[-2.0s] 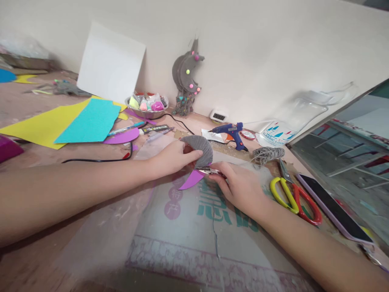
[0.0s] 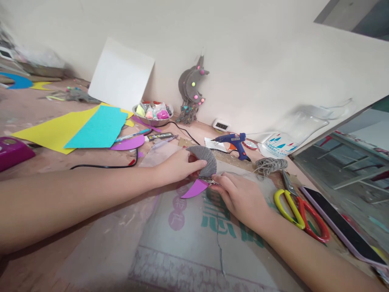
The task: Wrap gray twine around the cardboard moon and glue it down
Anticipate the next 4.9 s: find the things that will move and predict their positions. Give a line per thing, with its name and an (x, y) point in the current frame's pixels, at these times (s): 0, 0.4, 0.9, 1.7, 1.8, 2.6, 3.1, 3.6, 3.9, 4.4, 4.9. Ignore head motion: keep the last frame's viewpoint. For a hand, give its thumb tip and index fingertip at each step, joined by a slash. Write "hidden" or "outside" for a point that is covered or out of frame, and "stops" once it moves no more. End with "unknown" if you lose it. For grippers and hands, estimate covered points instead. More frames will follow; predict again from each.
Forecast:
right hand: (214, 188)/(215, 184) (216, 185)/(216, 179) (215, 187)/(215, 180) (214, 187)/(214, 180) (214, 187)/(214, 180) (213, 187)/(214, 181) (216, 185)/(216, 179) (212, 187)/(213, 180) (213, 187)/(213, 181) (218, 183)/(218, 175) (217, 183)/(217, 177)

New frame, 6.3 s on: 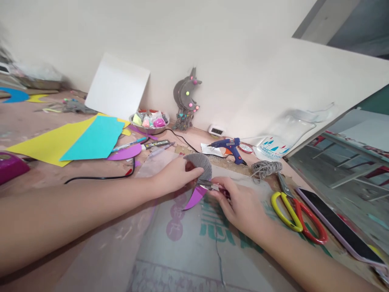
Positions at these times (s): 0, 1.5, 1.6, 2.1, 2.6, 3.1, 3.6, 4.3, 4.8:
small metal thread snips: (215, 187) (227, 185) (227, 185) (223, 185) (215, 186) (212, 186) stops
right hand: (213, 191)/(212, 184) (215, 184)/(211, 191) (215, 184)/(211, 192) (221, 189)/(216, 177) (218, 190)/(216, 182) (216, 191)/(215, 184) stops

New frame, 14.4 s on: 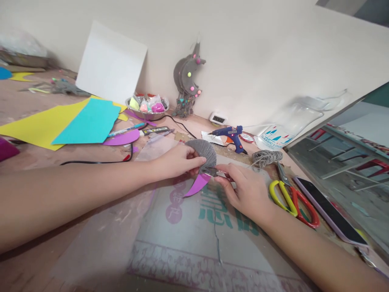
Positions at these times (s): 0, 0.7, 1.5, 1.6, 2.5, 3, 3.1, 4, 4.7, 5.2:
purple moon wrapped in gray twine: (208, 162) (209, 160) (207, 161) (209, 163) (214, 166) (207, 177) (203, 174) (202, 165) stops
small metal thread snips: (219, 174) (223, 178) (226, 174) (233, 169) (229, 173) (226, 182) (229, 181) (230, 173) (221, 176) (220, 176)
left hand: (208, 160)/(198, 172) (208, 155)/(199, 166) (206, 154)/(197, 164) (207, 155)/(197, 166) (217, 167)/(206, 171) (216, 168)/(214, 157) (215, 163)/(215, 157) (213, 164)/(205, 170) (209, 158)/(202, 168) (209, 158)/(201, 167)
right hand: (218, 178)/(217, 170) (229, 178)/(222, 177) (227, 177)/(218, 168) (227, 170)/(219, 162) (216, 170)/(220, 179) (211, 181)/(209, 180) (216, 178)/(211, 178) (220, 174)/(215, 174) (225, 181)/(218, 173) (224, 180)/(219, 173)

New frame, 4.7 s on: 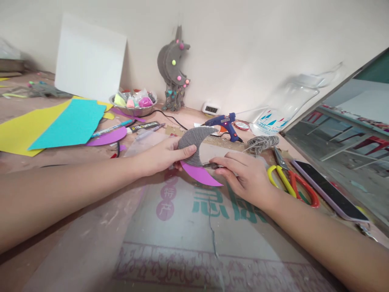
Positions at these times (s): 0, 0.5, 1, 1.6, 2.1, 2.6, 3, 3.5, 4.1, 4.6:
purple moon wrapped in gray twine: (190, 153) (190, 154) (191, 155) (191, 154) (190, 156) (190, 156) (190, 156) (190, 155) (192, 150) (205, 152)
small metal thread snips: (214, 165) (214, 166) (214, 167) (214, 166) (211, 167) (211, 168) (217, 165) (208, 171) (225, 168) (218, 177)
right hand: (218, 170)/(212, 163) (217, 170)/(212, 163) (218, 171)/(214, 165) (217, 171)/(211, 164) (215, 172)/(211, 164) (215, 173)/(211, 165) (219, 170)/(214, 162) (213, 175)/(209, 167) (220, 170)/(216, 166) (216, 174)/(214, 174)

